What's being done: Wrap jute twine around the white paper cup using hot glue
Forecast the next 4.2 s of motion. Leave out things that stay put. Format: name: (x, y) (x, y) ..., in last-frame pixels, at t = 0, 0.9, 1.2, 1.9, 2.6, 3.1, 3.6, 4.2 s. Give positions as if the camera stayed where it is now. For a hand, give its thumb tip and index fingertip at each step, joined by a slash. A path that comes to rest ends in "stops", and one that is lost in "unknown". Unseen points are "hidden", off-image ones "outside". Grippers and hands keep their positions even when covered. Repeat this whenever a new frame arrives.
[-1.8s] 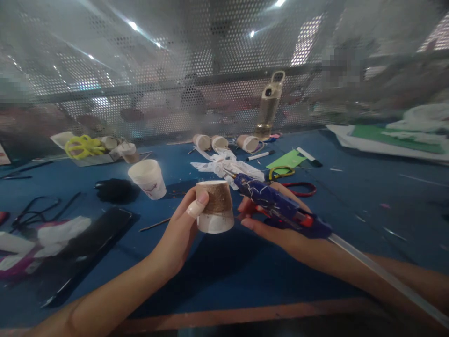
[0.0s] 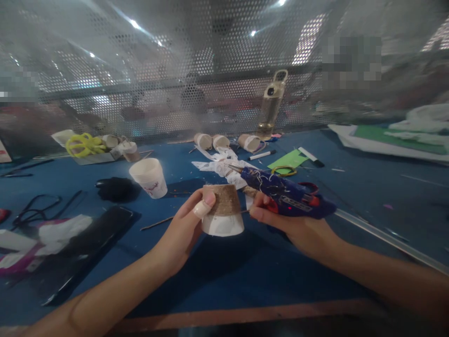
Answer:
twine-wrapped white paper cup: (222, 210) (228, 211) (229, 211) (214, 197) (205, 192) stops
blue hot glue gun: (286, 195) (284, 193) (284, 194) (291, 203) (301, 228) (297, 235) stops
left hand: (212, 192)/(221, 188) (214, 196)/(226, 191) (216, 197)/(228, 189) (202, 185)/(220, 180) (188, 183)/(199, 172) (191, 182)/(206, 171) (199, 188)/(202, 175) (196, 187)/(199, 174)
right hand: (249, 207)/(258, 211) (250, 207)/(259, 210) (252, 204)/(259, 203) (254, 210)/(263, 205) (264, 224)/(278, 232) (266, 231)/(286, 237) (267, 230)/(284, 235) (267, 229)/(286, 234)

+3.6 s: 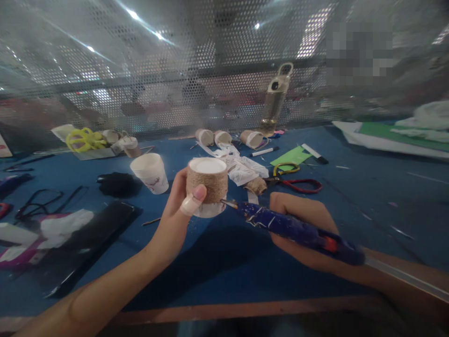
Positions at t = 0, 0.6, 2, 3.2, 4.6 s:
twine-wrapped white paper cup: (208, 187) (205, 186) (204, 189) (205, 190) (213, 195)
blue hot glue gun: (298, 231) (298, 231) (297, 232) (298, 233) (308, 199)
left hand: (202, 183)/(204, 170) (199, 182)/(202, 169) (189, 178)/(205, 172) (183, 177)/(196, 171) (197, 180)/(209, 176)
right hand: (270, 227)/(288, 231) (270, 225)/(290, 230) (269, 227)/(290, 232) (268, 225)/(291, 232) (266, 201)/(278, 201)

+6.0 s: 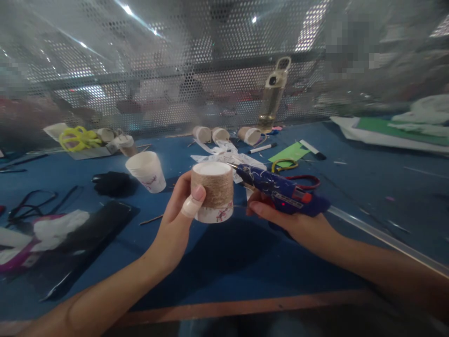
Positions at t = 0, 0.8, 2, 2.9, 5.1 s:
twine-wrapped white paper cup: (213, 192) (208, 191) (221, 199) (225, 206) (229, 208)
blue hot glue gun: (281, 190) (311, 183) (296, 185) (289, 189) (287, 206)
left hand: (196, 184)/(208, 174) (205, 183)/(208, 174) (204, 183)/(221, 178) (220, 191)/(232, 191) (173, 234)/(190, 209)
right hand: (250, 203)/(253, 208) (263, 189)/(267, 199) (255, 190)/(268, 194) (251, 194)/(263, 195) (247, 238)/(251, 181)

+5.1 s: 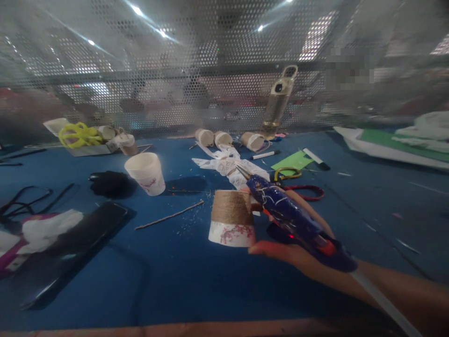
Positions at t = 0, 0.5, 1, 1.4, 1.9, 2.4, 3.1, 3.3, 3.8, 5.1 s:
twine-wrapped white paper cup: (232, 218) (230, 220) (232, 220) (236, 215) (217, 210) (212, 210) (199, 197) (197, 198) (201, 203) (200, 200)
blue hot glue gun: (295, 221) (293, 222) (295, 226) (293, 231) (288, 237) (269, 200) (329, 223) (310, 222) (311, 242) (301, 242)
right hand: (250, 252)/(256, 191) (248, 251)/(258, 196) (248, 249)/(260, 192) (247, 244)/(257, 192) (250, 245)/(259, 223) (250, 211)/(251, 196) (274, 231)/(276, 223) (267, 227)/(276, 227) (272, 243)/(291, 247) (273, 240)/(290, 245)

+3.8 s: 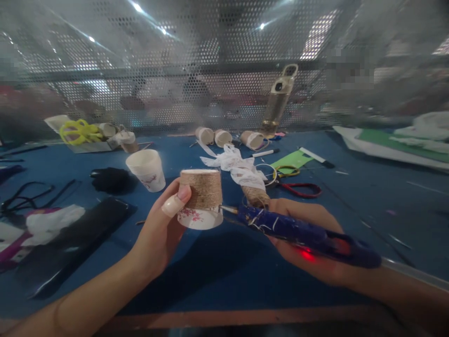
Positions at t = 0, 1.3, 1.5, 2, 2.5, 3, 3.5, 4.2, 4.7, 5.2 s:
twine-wrapped white paper cup: (201, 198) (199, 195) (199, 194) (200, 195) (199, 197) (201, 199) (206, 201) (213, 206) (215, 208) (220, 211)
blue hot glue gun: (305, 235) (296, 236) (296, 237) (294, 235) (294, 235) (294, 243) (335, 220) (288, 232) (297, 210) (290, 207)
left hand: (186, 184)/(199, 179) (196, 191)/(193, 174) (203, 194)/(192, 172) (193, 187)/(199, 174) (185, 186)/(199, 178) (189, 185)/(198, 177) (196, 187)/(208, 182) (209, 192)/(220, 189) (212, 195)/(217, 189) (212, 195)/(225, 193)
right hand: (268, 237)/(287, 240) (270, 235)/(286, 239) (269, 236)/(286, 240) (269, 237)/(285, 240) (268, 235)/(282, 240) (268, 240)/(286, 246) (277, 216)/(293, 218) (252, 228)/(262, 218) (253, 216)/(267, 215) (251, 216)/(262, 210)

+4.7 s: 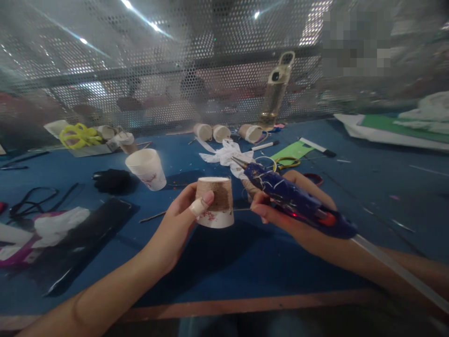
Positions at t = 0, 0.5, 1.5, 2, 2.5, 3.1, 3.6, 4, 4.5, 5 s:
twine-wrapped white paper cup: (215, 202) (220, 205) (226, 210) (222, 208) (208, 194) (200, 193) stops
blue hot glue gun: (296, 199) (289, 197) (286, 202) (284, 207) (293, 207) (305, 228) (298, 240) (293, 238) (289, 231) (288, 231)
left hand: (211, 190)/(216, 184) (211, 190)/(224, 187) (216, 193)/(231, 192) (215, 195)/(229, 191) (194, 180)/(209, 175) (182, 181)/(197, 166) (190, 187)/(195, 166) (191, 186)/(194, 166) (187, 182)/(193, 168) (186, 180)/(195, 171)
right hand: (253, 208)/(266, 206) (251, 208)/(261, 201) (251, 213)/(262, 204) (248, 213)/(260, 205) (256, 208)/(267, 202) (269, 228)/(279, 235) (266, 232)/(285, 236) (264, 229)/(279, 235) (262, 228)/(276, 232) unknown

